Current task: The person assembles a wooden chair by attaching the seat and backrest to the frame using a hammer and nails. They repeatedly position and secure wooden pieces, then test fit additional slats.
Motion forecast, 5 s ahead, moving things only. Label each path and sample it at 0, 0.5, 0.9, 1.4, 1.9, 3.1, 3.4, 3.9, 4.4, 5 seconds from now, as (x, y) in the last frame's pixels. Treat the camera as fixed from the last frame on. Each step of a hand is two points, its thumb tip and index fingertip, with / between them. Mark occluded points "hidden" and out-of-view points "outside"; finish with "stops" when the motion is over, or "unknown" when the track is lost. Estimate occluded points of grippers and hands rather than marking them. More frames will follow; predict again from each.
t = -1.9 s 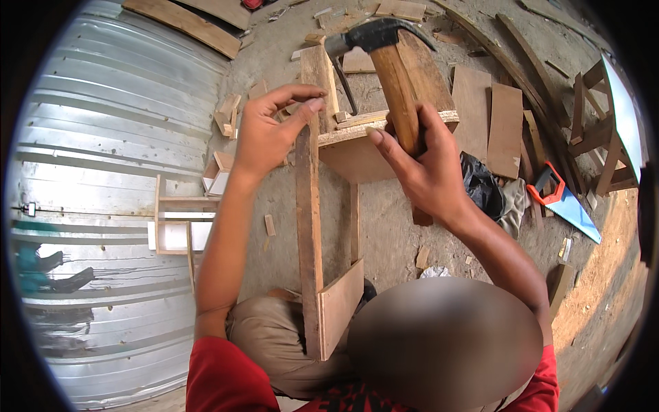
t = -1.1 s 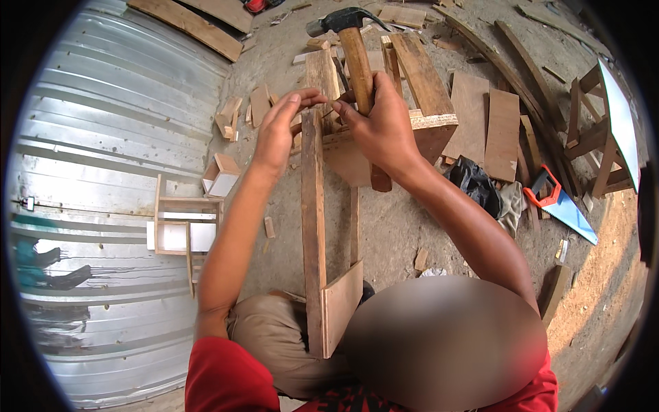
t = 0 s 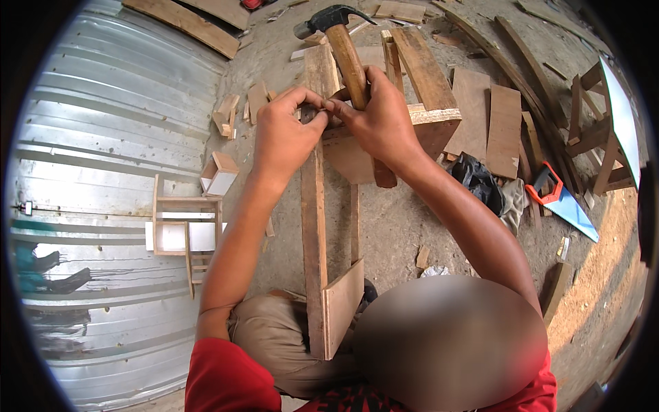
claw hammer with wooden handle: (355, 80) (375, 90) (386, 120) (382, 120) (403, 111) (387, 127) (384, 127) (396, 127) (389, 126) (390, 132)
left hand: (323, 112)/(323, 105) (322, 114)/(320, 109) (326, 115)/(320, 113) (323, 115)/(317, 112) (325, 116)/(320, 112) (325, 117)/(320, 111) (325, 117)/(319, 110) (310, 103)/(315, 94) (305, 101)/(318, 102) (306, 103)/(322, 103)
right hand: (335, 103)/(352, 84) (363, 110)/(375, 99) (396, 153)/(401, 136) (393, 152)/(398, 134) (405, 140)/(408, 116) (395, 161)/(397, 135) (398, 159)/(398, 130) (399, 167)/(402, 133) (401, 158)/(403, 125) (399, 165)/(402, 133)

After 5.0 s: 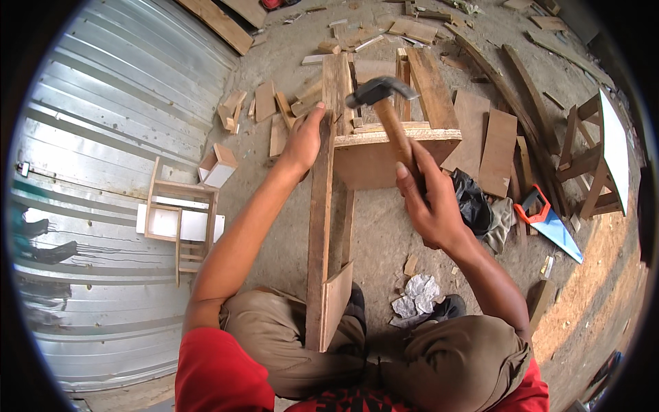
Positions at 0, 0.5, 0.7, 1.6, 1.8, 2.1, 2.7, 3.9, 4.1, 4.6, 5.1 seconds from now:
claw hammer with wooden handle: (398, 139) (397, 143) (427, 131) (394, 144) (421, 137) (423, 135) (392, 145) (405, 140) (394, 139) (421, 142) (380, 153)
right hand: (403, 169)/(408, 142) (401, 167)/(407, 140) (405, 166)/(414, 134) (391, 178)/(401, 144) (401, 175)/(411, 145) (405, 169)/(416, 140) (389, 176)/(400, 143) (395, 176)/(408, 141) (389, 181)/(397, 147) (392, 186)/(390, 172) (391, 184)/(380, 174)

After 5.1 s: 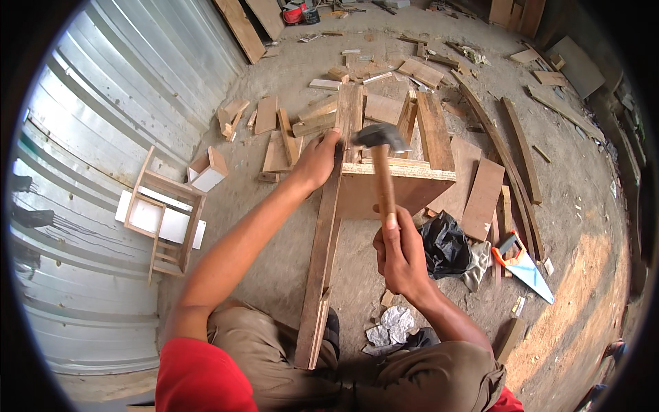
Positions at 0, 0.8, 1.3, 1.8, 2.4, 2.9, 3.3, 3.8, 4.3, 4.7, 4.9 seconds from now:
claw hammer with wooden handle: (385, 190) (380, 193) (421, 175) (414, 176) (418, 176) (424, 173) (393, 178) (385, 183) (396, 172) (389, 174) (396, 173)
left hand: (336, 129)/(341, 138) (333, 127)/(336, 134) (334, 127)/(334, 134) (334, 127)/(332, 133) (334, 126)/(332, 131) (332, 125)/(331, 132) (335, 125)/(331, 130) (331, 125)/(330, 133) stops
right hand: (393, 219)/(381, 209) (392, 215)/(381, 218) (404, 206)/(390, 208) (402, 207)/(388, 206) (401, 207)/(390, 206) (395, 206)/(388, 209) (403, 204)/(391, 209) (393, 205)/(381, 209) (397, 205)/(391, 206) (394, 207)/(387, 214) (403, 196)/(391, 200)

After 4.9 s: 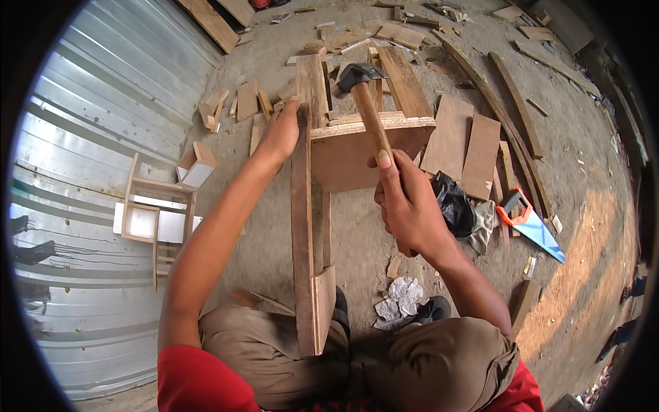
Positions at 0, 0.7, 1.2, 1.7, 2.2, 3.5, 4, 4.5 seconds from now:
claw hammer with wooden handle: (376, 131) (427, 228) (403, 248) stops
wooden chair with plywood seat and backrest: (352, 161) (363, 156) (343, 140) (345, 152) (339, 163) (336, 159) (343, 155) (343, 118)
left hand: (299, 94)/(302, 103) (323, 114)/(309, 109) (285, 100)/(273, 103) (288, 92)/(283, 109) (290, 138)/(281, 103) (278, 125)/(256, 130) (281, 103)/(248, 112) (151, 138)/(135, 136)
right hand: (388, 155)/(377, 162) (422, 242)/(426, 229) (408, 176)/(415, 141) (347, 131)/(358, 99) (345, 151)/(361, 124) (363, 102)/(361, 62) (350, 126)/(372, 103) (400, 67)/(409, 91)

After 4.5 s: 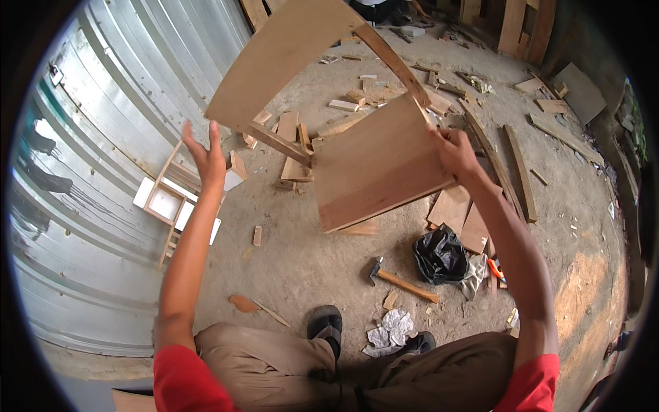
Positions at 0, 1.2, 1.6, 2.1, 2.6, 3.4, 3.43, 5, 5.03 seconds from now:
wooden chair with plywood seat and backrest: (376, 163) (348, 210) (349, 210) (350, 215) (349, 216) (349, 208) (348, 208) (345, 189) (343, 189)
left hand: (221, 130)/(201, 123) (274, 185)/(276, 193) (273, 183)/(278, 192) (264, 183)/(274, 196) (257, 190)/(273, 189) (230, 128)/(260, 130) (231, 125)/(260, 128) (268, 178)/(283, 171) (268, 180)/(281, 174)
right hand: (426, 132)/(429, 151) (404, 161)/(402, 166) (399, 161)/(404, 166) (396, 169)/(405, 176) (391, 184)/(407, 199) (411, 88)/(400, 103) (411, 88)/(399, 104) (396, 177)/(397, 163) (395, 179)/(396, 165)

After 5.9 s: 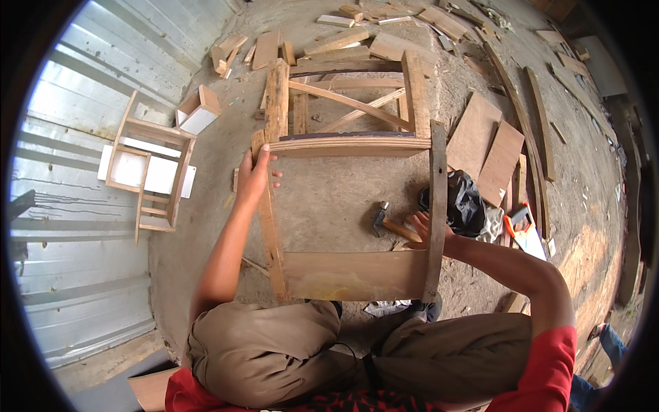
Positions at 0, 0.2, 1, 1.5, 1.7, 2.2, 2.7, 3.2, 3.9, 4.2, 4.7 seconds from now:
claw hammer with wooden handle: (404, 231) (407, 227) (494, 154) (504, 71) (454, 125) (421, 160) (392, 184) (408, 190) (397, 185) (403, 161) (405, 156)
wooden chair with plywood seat and backrest: (350, 150) (357, 150) (350, 171) (363, 127) (349, 138) (345, 139) (343, 129) stops
left hand: (269, 144)/(268, 149) (274, 143)/(273, 152) (283, 169)/(281, 174) (342, 94)/(325, 57) (340, 120)/(329, 80) (338, 127)/(333, 68) (331, 124)/(336, 69) (322, 123)/(334, 70) (308, 116)/(332, 67) (315, 120)/(336, 67) (310, 113)/(336, 64)
right hand: (411, 242)/(412, 217) (413, 240)/(413, 218) (498, 161)/(495, 166) (493, 105)/(489, 86) (447, 146)/(449, 132) (416, 179)/(426, 164) (405, 193)/(413, 178) (411, 196)/(423, 188) (406, 199)/(415, 185) (411, 182)/(422, 176) (410, 179)/(423, 170)

